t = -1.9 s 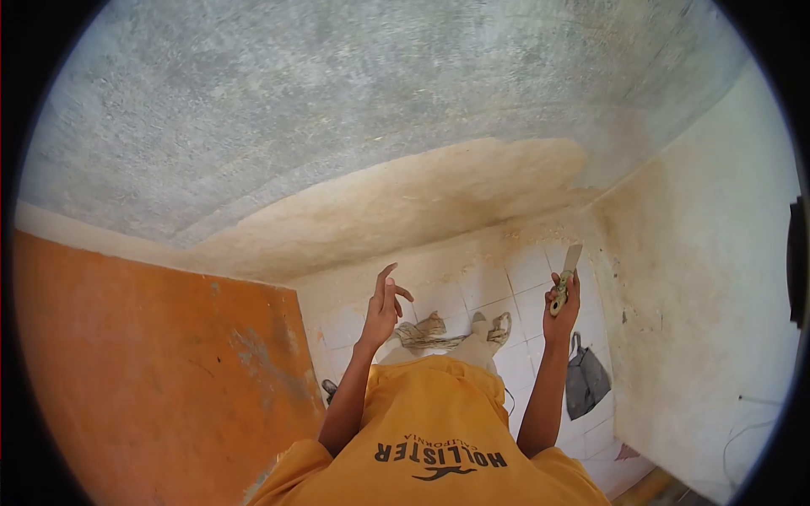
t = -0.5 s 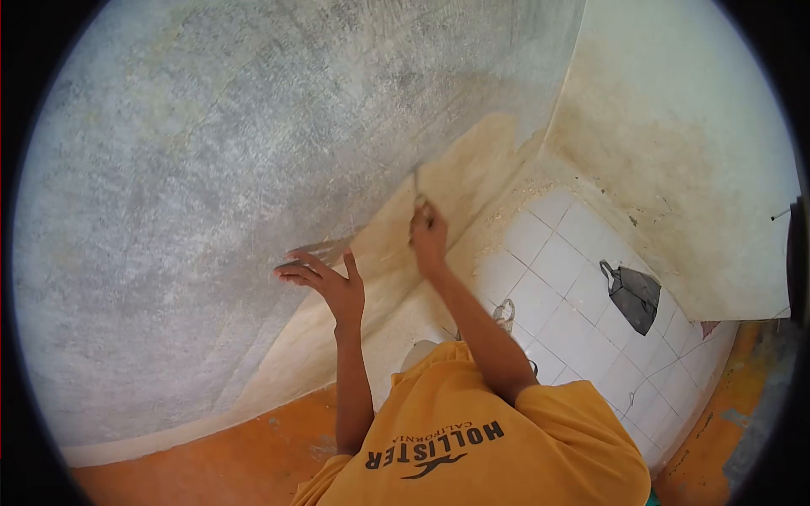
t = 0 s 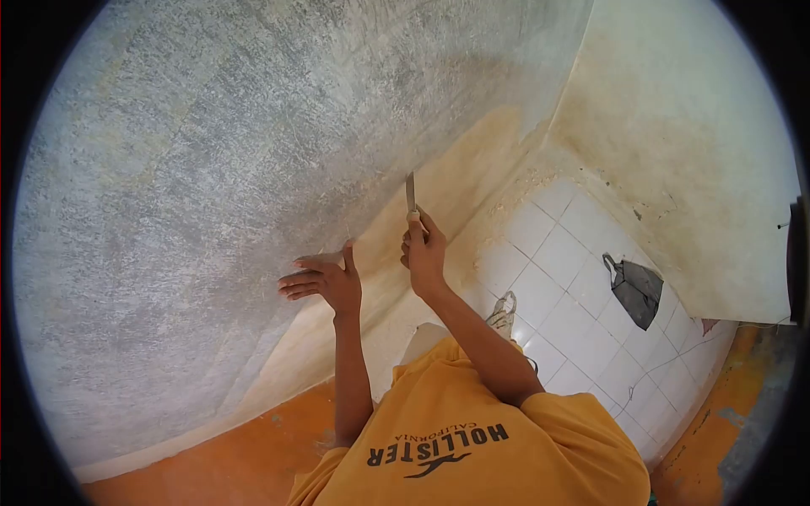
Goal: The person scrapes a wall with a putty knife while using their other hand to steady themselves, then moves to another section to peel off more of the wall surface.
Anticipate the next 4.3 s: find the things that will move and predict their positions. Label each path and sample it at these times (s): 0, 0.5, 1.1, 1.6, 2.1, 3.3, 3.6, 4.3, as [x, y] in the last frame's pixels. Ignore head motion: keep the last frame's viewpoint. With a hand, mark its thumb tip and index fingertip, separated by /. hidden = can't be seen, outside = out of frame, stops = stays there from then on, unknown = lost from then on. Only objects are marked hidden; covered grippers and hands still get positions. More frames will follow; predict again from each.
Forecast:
putty knife with green handle: [413, 213] [427, 201] [418, 208] [433, 195] [425, 201] [430, 197] [439, 190] [420, 201]
right hand: [409, 217]/[408, 210] [426, 203]/[423, 203] [415, 219]/[410, 211] [432, 197]/[425, 194] [425, 206]/[420, 200] [426, 200]/[419, 198] [433, 196]/[427, 194] [424, 201]/[421, 196]

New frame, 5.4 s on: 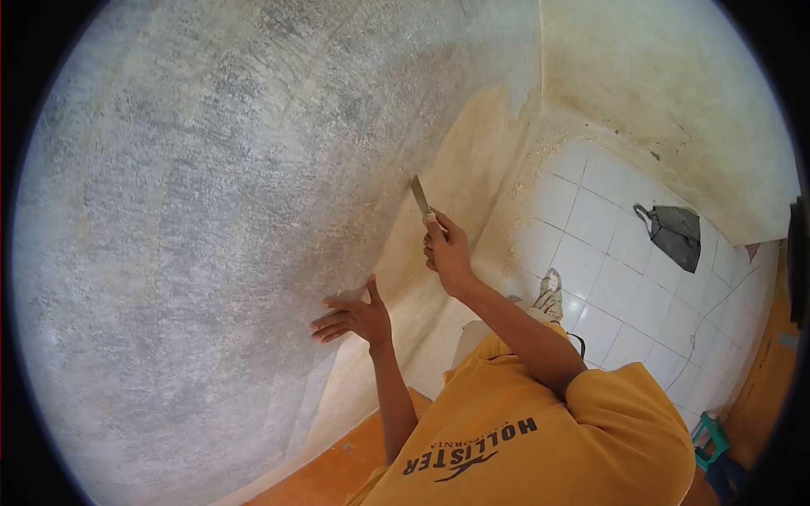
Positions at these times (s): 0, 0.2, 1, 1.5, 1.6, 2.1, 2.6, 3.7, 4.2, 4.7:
putty knife with green handle: [427, 213] [431, 204] [434, 205] [437, 200] [429, 208] [438, 202] [438, 198] [376, 312] [370, 326] [364, 340]
left hand: [378, 277]/[323, 307] [375, 277]/[322, 307] [376, 278]/[322, 306] [375, 276]/[320, 305] [377, 277]/[322, 306] [376, 276]/[322, 304] [376, 276]/[321, 305] [319, 377]/[280, 391] [314, 382]/[284, 415] [307, 378]/[289, 411]
right hand: [428, 221]/[422, 217] [429, 210]/[426, 205] [432, 210]/[425, 207] [431, 208]/[426, 208] [428, 214]/[424, 213] [435, 205]/[433, 201] [433, 206]/[432, 202] [372, 322]/[371, 312] [368, 328]/[368, 328] [362, 336]/[362, 339]

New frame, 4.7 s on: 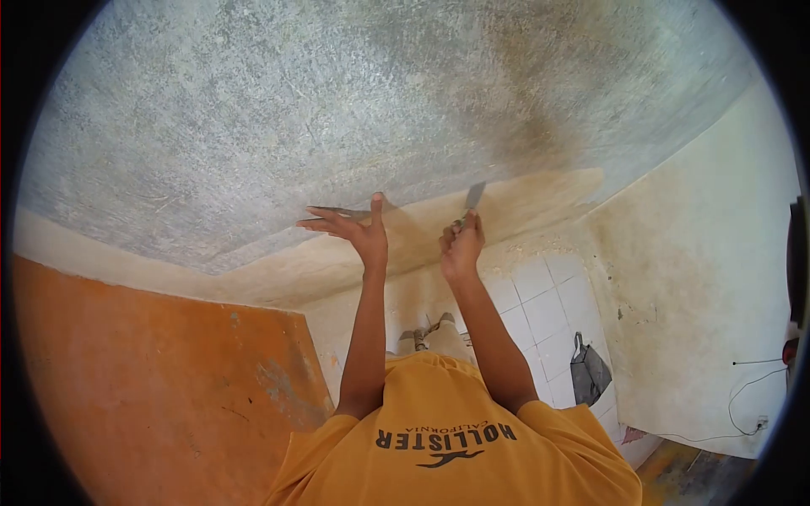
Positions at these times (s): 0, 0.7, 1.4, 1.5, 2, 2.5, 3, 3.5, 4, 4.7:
putty knife with green handle: [467, 214] [473, 212] [480, 212] [477, 212] [482, 211] [484, 210] [488, 209] [490, 207] [498, 206] [488, 207]
right hand: [472, 209]/[463, 212] [477, 207]/[470, 212] [478, 209]/[471, 208] [480, 209]/[472, 210] [482, 208]/[476, 212] [484, 207]/[476, 205] [489, 205]/[482, 205] [492, 204]/[484, 204] [497, 202]/[491, 203] [488, 207]/[479, 207]

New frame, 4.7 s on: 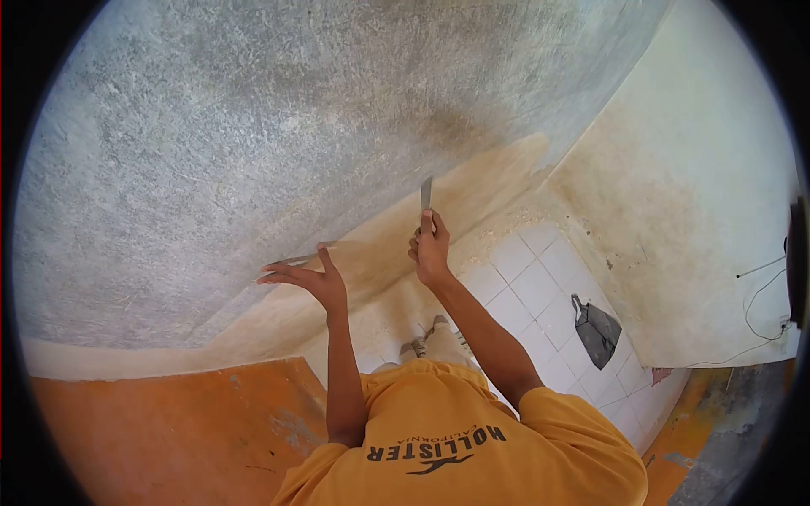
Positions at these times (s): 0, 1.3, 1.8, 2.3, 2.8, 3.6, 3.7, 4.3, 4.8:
putty knife with green handle: [425, 211] [427, 211] [437, 207] [445, 203] [390, 236] [413, 216] [397, 229] [433, 241] [473, 232]
right hand: [424, 212]/[417, 213] [431, 208]/[424, 211] [437, 203]/[433, 202] [444, 198]/[437, 199] [388, 239]/[389, 234] [404, 213]/[402, 214] [390, 230]/[388, 230] [442, 246]/[435, 232] [490, 242]/[483, 219]

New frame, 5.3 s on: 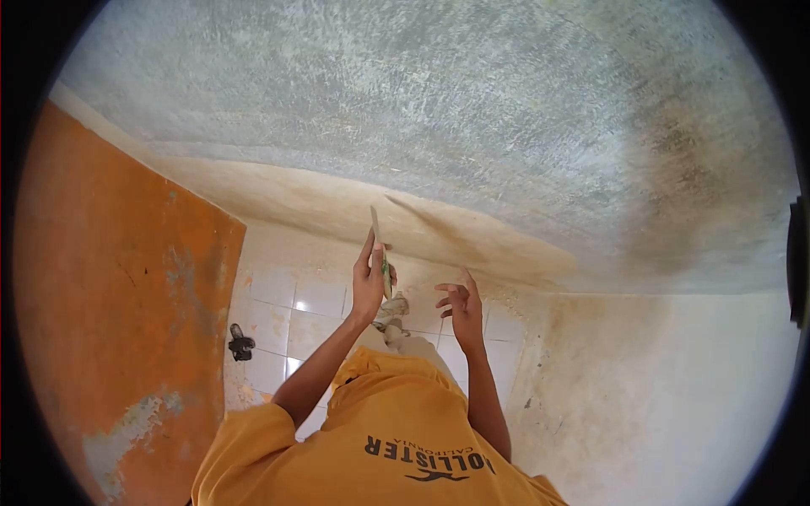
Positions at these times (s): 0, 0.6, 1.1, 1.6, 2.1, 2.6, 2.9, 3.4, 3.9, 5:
putty knife with green handle: [380, 248] [470, 240] [441, 230] [405, 218] [407, 220] [405, 218] [404, 218] [385, 214] [380, 213] [372, 210]
left hand: [381, 245]/[378, 230] [479, 242]/[457, 219] [452, 231]/[428, 215] [416, 217]/[397, 201] [412, 222]/[397, 205] [408, 220]/[393, 204] [412, 222]/[396, 205] [391, 217]/[377, 201] [388, 217]/[377, 200] [376, 212]/[363, 196]
right hand: [451, 289]/[463, 267] [512, 245]/[503, 229] [534, 268]/[523, 252] [514, 245]/[503, 227] [488, 231]/[474, 215] [487, 229]/[474, 217] [483, 231]/[469, 218] [482, 227]/[468, 216] [475, 226]/[463, 217] [450, 225]/[438, 217]

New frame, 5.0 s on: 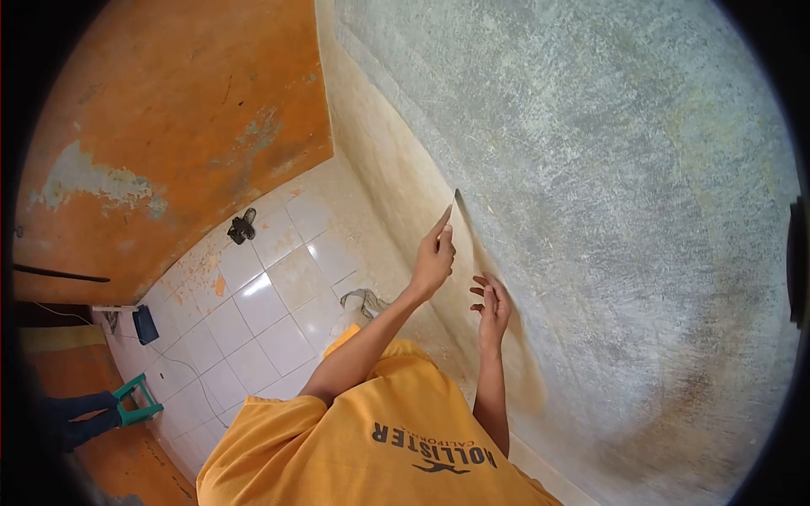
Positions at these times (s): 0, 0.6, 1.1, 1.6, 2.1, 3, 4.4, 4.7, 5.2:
putty knife with green handle: [448, 223] [439, 209] [424, 187] [420, 183] [421, 181] [407, 162] [390, 137] [390, 136] [381, 124]
left hand: [450, 225]/[451, 208] [440, 211]/[440, 194] [426, 191]/[427, 177] [427, 192]/[429, 179] [422, 184]/[425, 171] [409, 163]/[412, 151] [390, 130]/[395, 125] [392, 135]/[396, 128] [381, 123]/[387, 118]
right hand: [489, 285]/[485, 273] [484, 274]/[481, 263] [475, 263]/[473, 251] [469, 254]/[467, 244] [473, 254]/[472, 245] [457, 237]/[457, 227] [446, 218]/[446, 210] [445, 218]/[445, 210] [439, 208]/[439, 200]

